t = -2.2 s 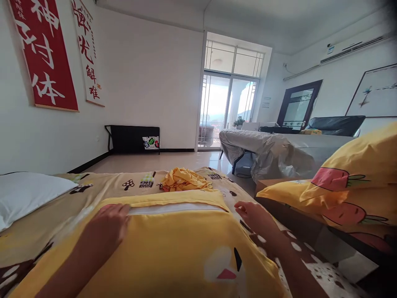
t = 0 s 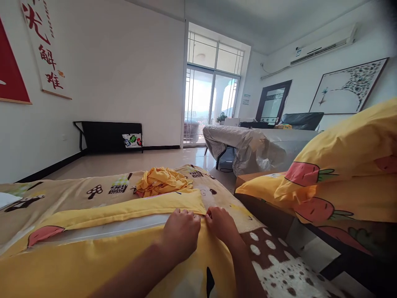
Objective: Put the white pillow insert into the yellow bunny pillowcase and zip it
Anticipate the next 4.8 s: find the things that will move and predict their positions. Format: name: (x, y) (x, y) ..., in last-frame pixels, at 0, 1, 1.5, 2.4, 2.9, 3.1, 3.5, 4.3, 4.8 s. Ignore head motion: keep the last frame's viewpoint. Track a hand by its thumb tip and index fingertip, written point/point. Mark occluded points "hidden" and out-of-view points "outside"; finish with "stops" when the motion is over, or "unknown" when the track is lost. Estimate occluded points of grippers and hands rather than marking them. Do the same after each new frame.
yellow bunny pillowcase with white pillow inside: (127, 248) (138, 238) (137, 239) (136, 242) (137, 241) (138, 242) (141, 242) stops
left hand: (195, 230)/(197, 225) (202, 213)/(203, 214) (204, 217)/(204, 220) (204, 217)/(206, 222) (203, 216)/(205, 223) (204, 213)/(204, 219) (202, 213)/(201, 217) (202, 209)/(202, 214) (199, 209)/(197, 215)
right hand: (208, 214)/(207, 218) (209, 214)/(207, 219) (209, 215)/(208, 221) (210, 219)/(205, 222) (209, 220)/(207, 228) (207, 219)/(207, 223) (206, 218)/(209, 220) (207, 217)/(208, 221) (199, 212)/(196, 215)

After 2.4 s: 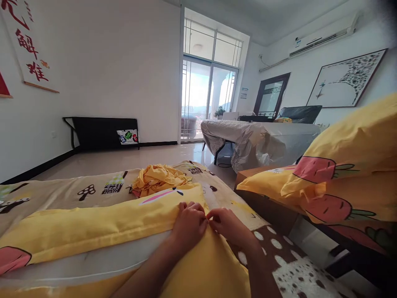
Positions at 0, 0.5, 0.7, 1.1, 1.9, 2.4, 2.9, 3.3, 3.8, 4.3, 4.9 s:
yellow bunny pillowcase with white pillow inside: (130, 251) (131, 251) (131, 252) (135, 252) (137, 251) (135, 253) (133, 253) (134, 260) (134, 263) (136, 261) (132, 264)
left hand: (206, 219)/(209, 225) (205, 218)/(208, 226) (207, 215)/(207, 221) (204, 215)/(204, 220) (204, 210)/(204, 216) (201, 212)/(199, 217) (198, 215)/(196, 217) (196, 209)/(194, 214) (190, 212)/(189, 216) (179, 210)/(179, 214) (178, 214)/(178, 219)
right hand: (213, 221)/(207, 223) (211, 222)/(210, 231) (210, 221)/(210, 226) (209, 220)/(211, 222) (210, 218)/(211, 223) (201, 214)/(197, 217) (201, 208)/(199, 213) (200, 212)/(202, 218) (203, 217)/(204, 221) (203, 216)/(201, 218) (184, 216)/(181, 223)

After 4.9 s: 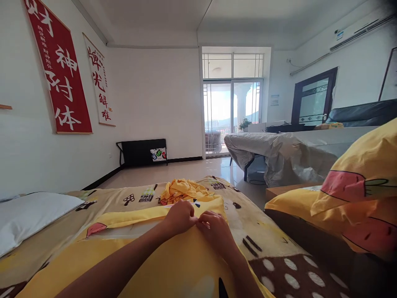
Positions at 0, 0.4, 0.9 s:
left hand: (193, 219)/(193, 224) (183, 228)/(184, 234) (175, 243)/(174, 253)
right hand: (199, 222)/(196, 228) (203, 233)/(201, 239) (208, 249)/(208, 259)

